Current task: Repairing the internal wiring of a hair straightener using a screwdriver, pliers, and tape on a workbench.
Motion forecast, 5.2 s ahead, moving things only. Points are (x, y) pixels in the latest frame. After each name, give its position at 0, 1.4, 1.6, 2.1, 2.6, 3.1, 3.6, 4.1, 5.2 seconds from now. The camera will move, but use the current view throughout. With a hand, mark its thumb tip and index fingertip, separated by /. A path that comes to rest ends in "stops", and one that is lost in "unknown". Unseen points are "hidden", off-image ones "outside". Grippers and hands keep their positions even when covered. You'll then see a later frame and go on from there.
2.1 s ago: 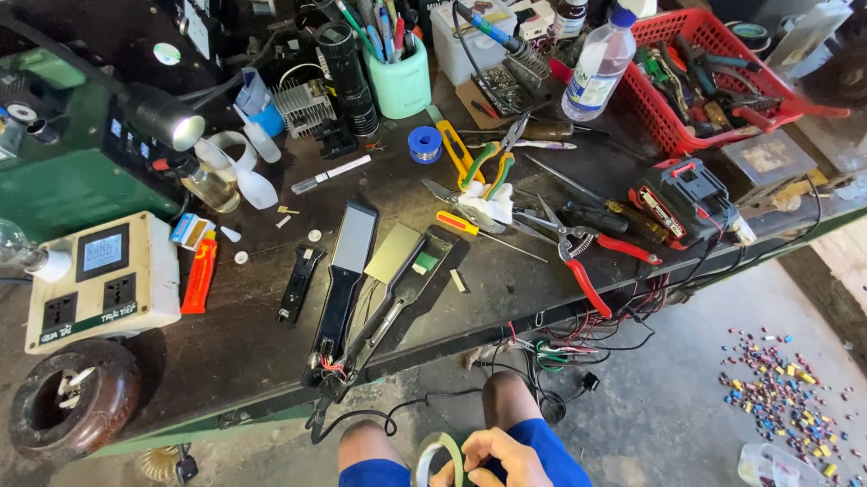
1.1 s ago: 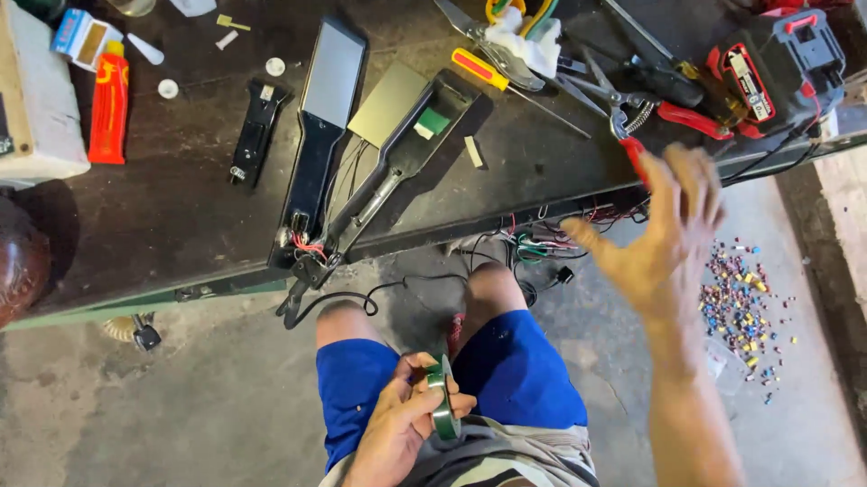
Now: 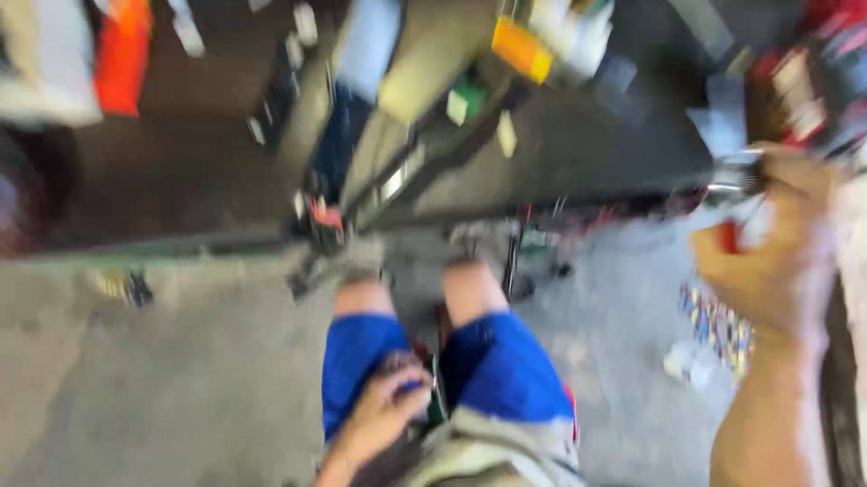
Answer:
roll of green tape: (436, 392) (458, 439) (453, 440) (453, 439) (453, 438) (454, 438) (456, 435) (453, 435) (455, 424)
red-handled snips: (732, 176) (486, 415) (481, 416) (482, 407) (482, 409) (483, 409) (486, 411) (482, 409) (514, 380)
left hand: (431, 391)/(432, 383) (437, 419)/(440, 419) (434, 418)/(437, 419) (438, 417)/(436, 417) (440, 416)/(439, 416) (440, 414)/(440, 417) (442, 411)/(442, 413) (442, 413)/(441, 411) (421, 379)/(420, 350)
right hand: (730, 222)/(750, 160) (516, 425)/(483, 390) (512, 427)/(477, 391) (514, 420)/(473, 390) (515, 422)/(475, 389) (514, 412)/(480, 390) (516, 418)/(487, 393) (516, 423)/(481, 391) (548, 407)/(531, 355)

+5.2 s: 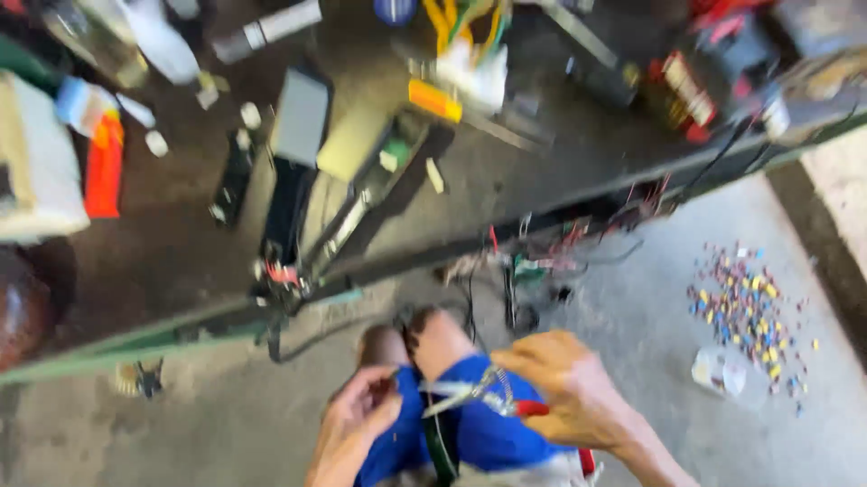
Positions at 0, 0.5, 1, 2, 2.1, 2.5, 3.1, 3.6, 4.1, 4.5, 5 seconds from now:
red-handled snips: (490, 390) (571, 134) (571, 123) stops
small piece of green tape: (393, 383) (401, 267) (402, 215) (380, 133) (377, 131) (376, 137) (375, 144) (379, 150) (386, 146) stops
left hand: (400, 402)/(397, 374) (393, 333)/(397, 268) (395, 278)/(413, 219) (370, 179)/(353, 168) (366, 178)/(354, 168) (361, 178)/(355, 171) (349, 177)/(352, 171) (351, 179)/(350, 170) (359, 181)/(355, 171) (350, 179)/(358, 171) (353, 184)/(363, 175)
right hand: (522, 409)/(496, 359) (547, 143)/(575, 111) (405, 215)/(411, 204) (391, 133)/(397, 116) (387, 130)/(393, 116) (384, 137)/(391, 127) (388, 140)/(391, 131) (396, 145)/(393, 133) (397, 140)/(420, 123) (390, 148)/(416, 123) (385, 144)/(414, 128)

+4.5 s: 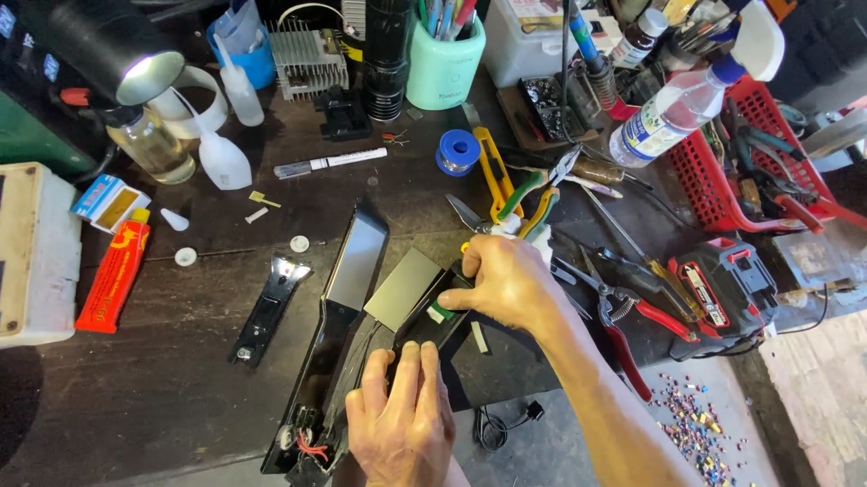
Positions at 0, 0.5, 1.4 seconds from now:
opened black hair straightener: (379, 373) (382, 372) (341, 369)
small piece of green tape: (444, 304) (444, 304) (432, 334)
left hand: (430, 366)/(429, 346) (429, 368)/(433, 349) (397, 393)/(399, 386)
right hand: (443, 302)/(475, 283) (442, 299)/(471, 286) (488, 381)/(484, 328)

